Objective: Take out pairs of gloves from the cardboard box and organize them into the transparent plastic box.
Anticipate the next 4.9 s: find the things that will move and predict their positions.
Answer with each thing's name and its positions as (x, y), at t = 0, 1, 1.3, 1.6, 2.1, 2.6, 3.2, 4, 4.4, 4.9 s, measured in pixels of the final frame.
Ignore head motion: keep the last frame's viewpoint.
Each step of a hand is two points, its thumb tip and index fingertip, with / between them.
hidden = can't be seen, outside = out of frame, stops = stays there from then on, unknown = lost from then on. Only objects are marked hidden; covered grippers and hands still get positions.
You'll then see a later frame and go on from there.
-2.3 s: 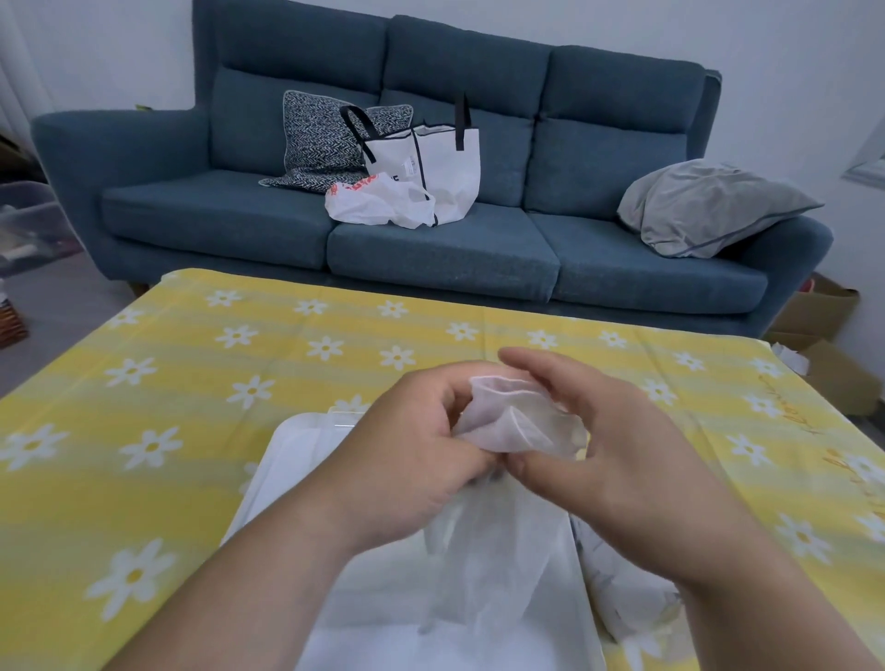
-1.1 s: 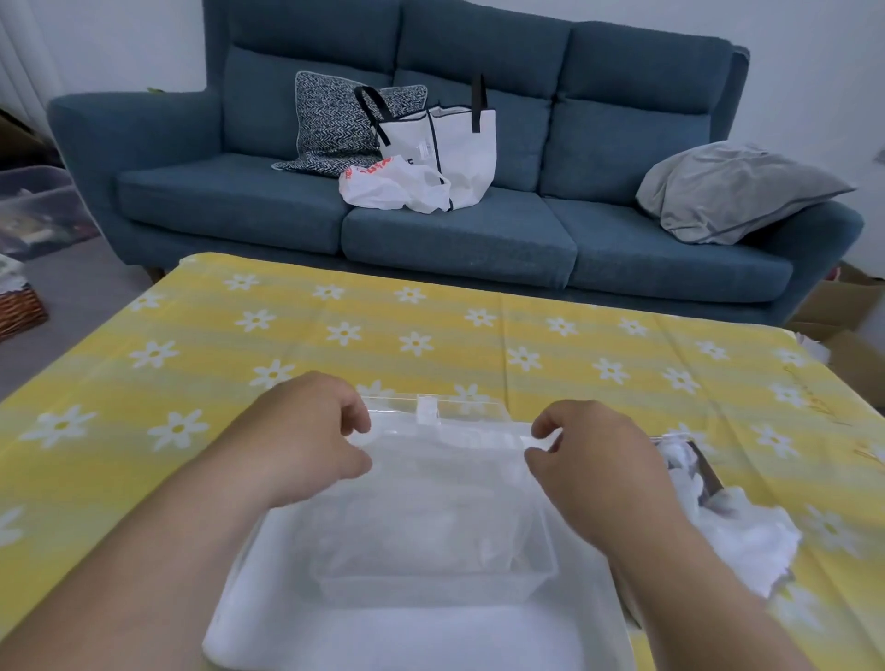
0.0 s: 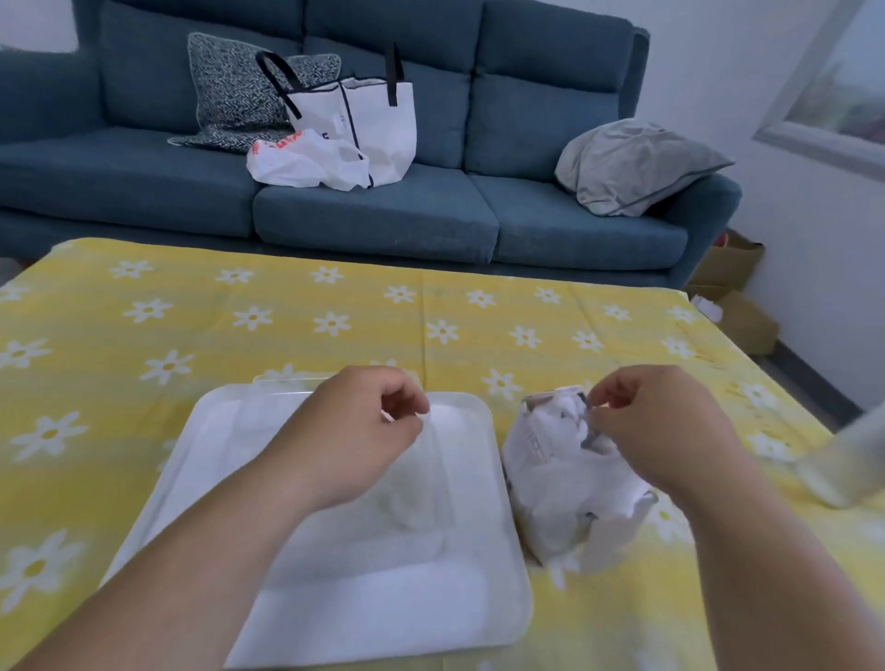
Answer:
translucent white glove: (578, 463) (527, 447) (515, 437) (511, 428) (503, 432) (459, 412) (444, 450) (403, 435) (382, 406) (379, 407)
translucent white glove: hidden hidden hidden hidden hidden (550, 433) (550, 435) (549, 438) (548, 438) (534, 406)
left hand: (417, 412)/(429, 415) (504, 392)/(529, 403) (490, 404)/(519, 378) (491, 392)/(499, 378) (458, 366)/(493, 389) (420, 335)/(449, 348) (443, 391)/(460, 382) (407, 363)/(446, 370) (351, 315)/(388, 318) (357, 335)/(384, 342)
right hand: (600, 410)/(585, 403) (594, 357)/(582, 374) (521, 397)/(505, 397) (521, 424)/(506, 390) (548, 398)/(553, 374) (617, 436)/(606, 426) (491, 397)/(467, 382) (612, 362)/(611, 369) (600, 419)/(620, 448) (601, 287)/(599, 317)

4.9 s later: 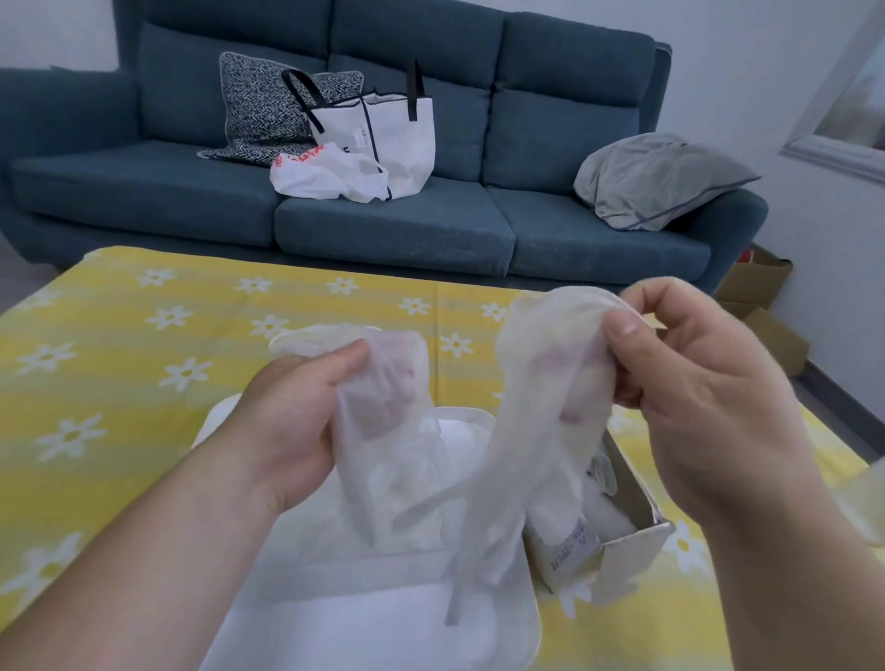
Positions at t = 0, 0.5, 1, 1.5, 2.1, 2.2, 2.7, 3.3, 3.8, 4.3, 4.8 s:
translucent white glove: (384, 422) (395, 474) (434, 487) (425, 497) (397, 499) (399, 485) (374, 401) (329, 488) (355, 514) (355, 514) hidden
translucent white glove: (539, 429) (482, 459) (483, 484) (447, 488) (398, 498) (399, 484) (365, 399) (323, 487) (352, 515) (352, 515) hidden
translucent white glove: hidden hidden hidden hidden hidden hidden hidden (572, 447) (572, 447) (567, 447) (582, 401)
left hand: (365, 349)/(391, 356) (415, 355)/(470, 383) (412, 347)/(495, 376) (455, 410)/(478, 402) (449, 406)/(463, 367) (433, 400)/(442, 342) (333, 459)/(350, 443) (279, 432)/(267, 401) (314, 526)/(341, 491) (388, 419)/(365, 447) (472, 397)/(469, 378)
right hand: (612, 308)/(609, 338) (562, 351)/(553, 368) (534, 365)/(540, 385) (498, 378)/(497, 392) (447, 427)/(423, 375) (442, 407)/(438, 421) (477, 338)/(455, 345) (431, 433)/(432, 414) (372, 523)/(358, 485) (603, 451)/(580, 459) (604, 365)/(584, 356)

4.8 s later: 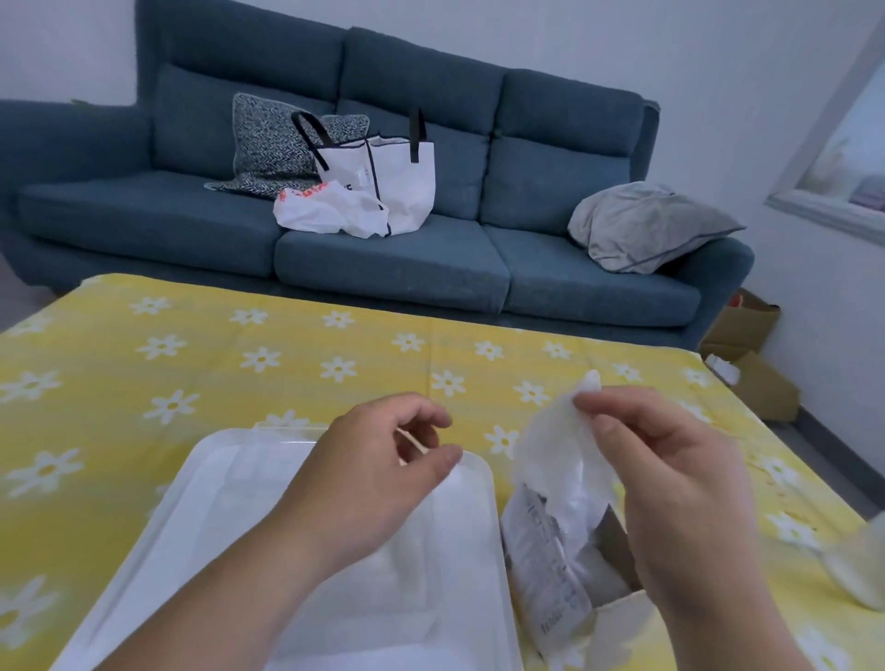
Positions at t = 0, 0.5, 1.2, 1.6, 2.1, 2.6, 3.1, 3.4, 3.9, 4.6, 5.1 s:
translucent white glove: (567, 457) (380, 466) (453, 511) (467, 560) (420, 481) (391, 466) (388, 503) (381, 531) (339, 462) (339, 484) (334, 442)
translucent white glove: hidden hidden hidden hidden hidden (569, 522) (522, 412) (474, 445) (429, 461) (408, 540) (507, 489)
left hand: (457, 445)/(455, 425) (419, 384)/(397, 419) (450, 422)/(467, 431) (493, 518)/(506, 475) (394, 402)/(427, 394) (363, 385)/(402, 385) (377, 411)/(414, 421) (390, 395)/(448, 429) (386, 416)/(391, 390) (384, 432)/(388, 407) (293, 350)/(365, 349)
right hand: (590, 418)/(569, 410) (427, 500)/(424, 390) (518, 428)/(475, 420) (521, 444)/(486, 436) (547, 499)/(566, 542) (602, 526)/(587, 532) (580, 385)/(559, 399) (533, 391)/(528, 410) (524, 485)/(520, 442) (414, 530)/(421, 510) (538, 410)/(506, 442)

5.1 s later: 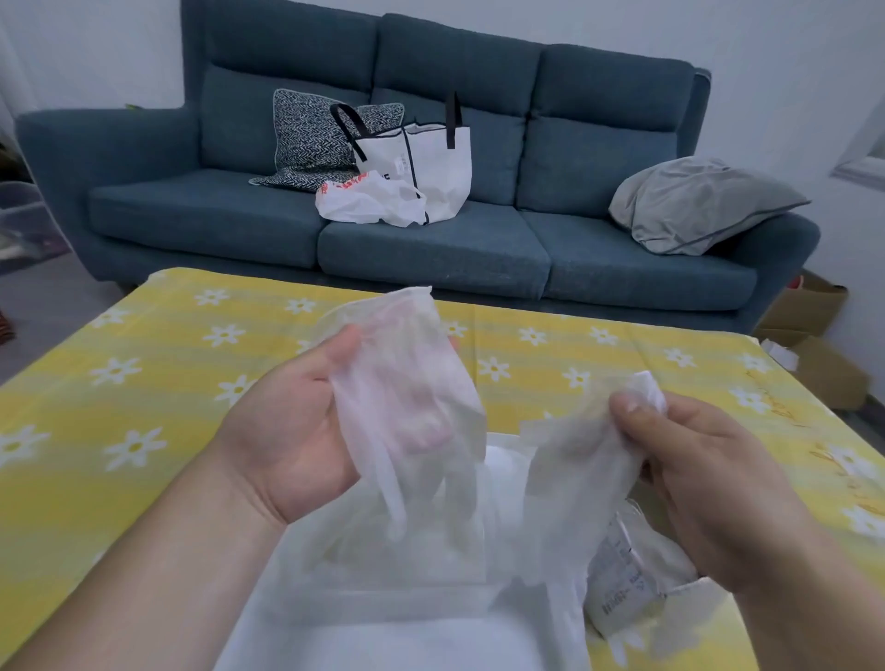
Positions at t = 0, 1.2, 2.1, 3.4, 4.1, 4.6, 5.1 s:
translucent white glove: (412, 422) (445, 492) (491, 500) (394, 490) (401, 535) (401, 535) hidden
translucent white glove: (581, 470) (526, 507) (518, 492) (408, 489) (406, 536) (406, 536) hidden
translucent white glove: hidden hidden hidden hidden (650, 545) (649, 534) (649, 523)
left hand: (368, 336)/(432, 335) (458, 416)/(476, 405) (481, 408)/(515, 418) (352, 476)/(350, 465) (351, 539)/(376, 516) (400, 456)/(388, 459) (558, 498)/(574, 488)
right hand: (611, 393)/(578, 425) (532, 459)/(503, 451) (532, 450)/(481, 427) (477, 483)/(458, 486) (419, 543)/(398, 521) (612, 441)/(611, 475) (672, 474)/(697, 510)

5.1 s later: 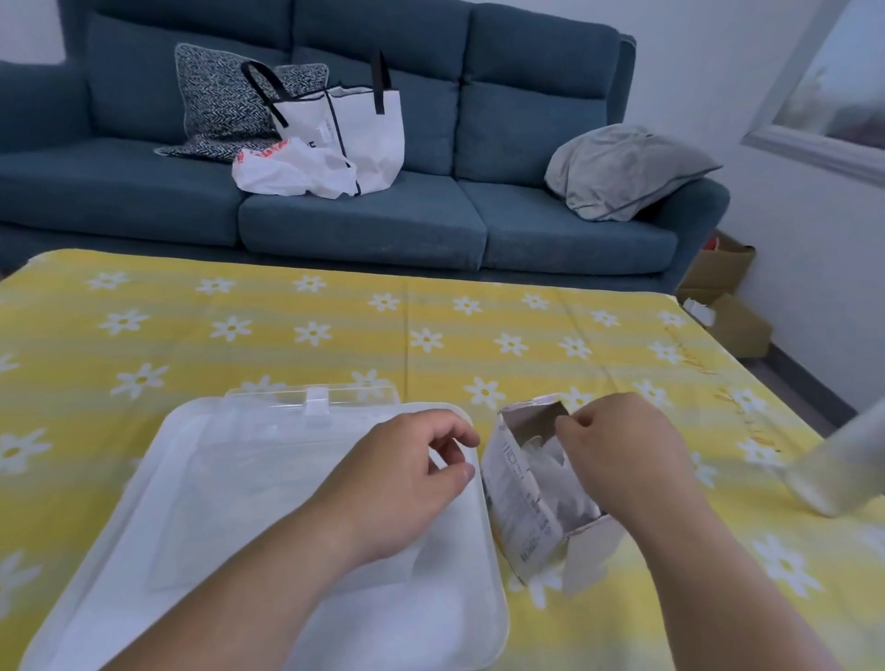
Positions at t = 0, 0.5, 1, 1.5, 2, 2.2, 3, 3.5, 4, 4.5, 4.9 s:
translucent white glove: (556, 473) (550, 450) (479, 430) (457, 442) (471, 444) (452, 467) (376, 415) (377, 428) stops
translucent white glove: hidden hidden hidden hidden hidden hidden (553, 471) (568, 465) (579, 468) (579, 489) (582, 490)
left hand: (468, 459)/(483, 447) (482, 409)/(497, 389) (435, 383)/(466, 389) (425, 367)/(455, 337) (445, 380)/(467, 417) (457, 430)/(469, 427) (351, 339)/(395, 346) (359, 348)/(396, 364) (358, 353)/(395, 367) (355, 352)/(393, 365) (350, 347)/(395, 355)
right hand: (579, 424)/(596, 455) (532, 385)/(535, 371) (522, 385)/(522, 371) (531, 353)/(483, 431) (507, 370)/(499, 365) (485, 391)/(455, 371) (561, 460)/(563, 469) (588, 456)/(590, 432) (595, 402)/(611, 443) (621, 471)/(619, 472) (608, 478)/(618, 482)

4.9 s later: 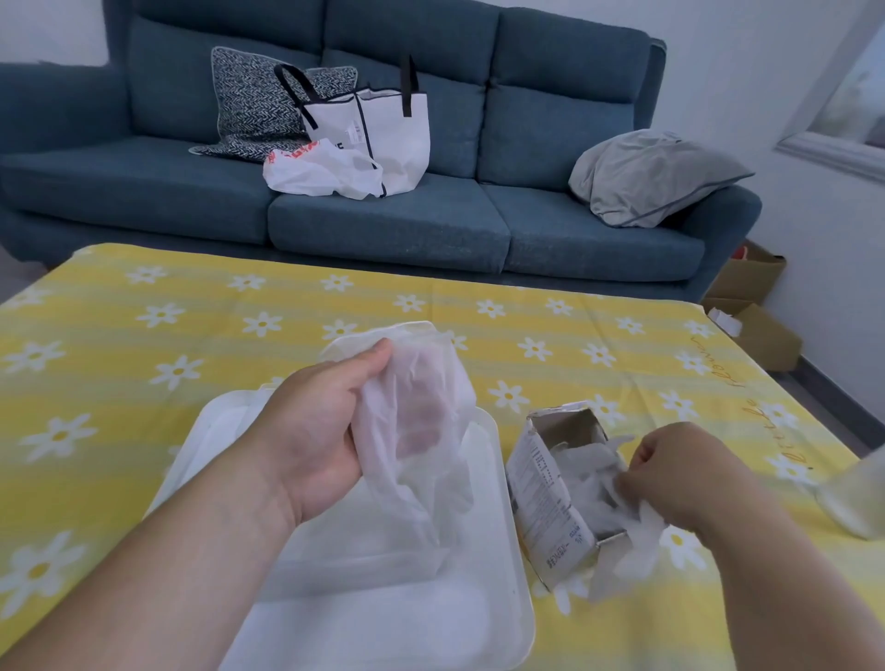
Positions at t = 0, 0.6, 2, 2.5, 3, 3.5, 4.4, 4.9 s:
translucent white glove: (415, 432) (407, 428) (387, 454) (378, 413) (410, 482) (425, 494) (405, 494) (371, 406)
translucent white glove: (611, 498) (636, 391) (495, 430) (557, 386) (445, 481) (450, 493) (422, 497) (385, 405)
left hand: (389, 347)/(431, 356) (367, 347)/(427, 348) (406, 426)/(431, 371) (361, 354)/(388, 340) (428, 409)/(454, 408) (454, 429)/(502, 424) (421, 450)/(462, 446) (285, 408)/(287, 423)
right hand: (638, 487)/(649, 491) (673, 339)/(680, 357) (539, 370)/(496, 365) (571, 320)/(581, 358) (452, 353)/(412, 360) (434, 420)/(429, 413) (402, 422)/(402, 426) (470, 345)/(457, 345)

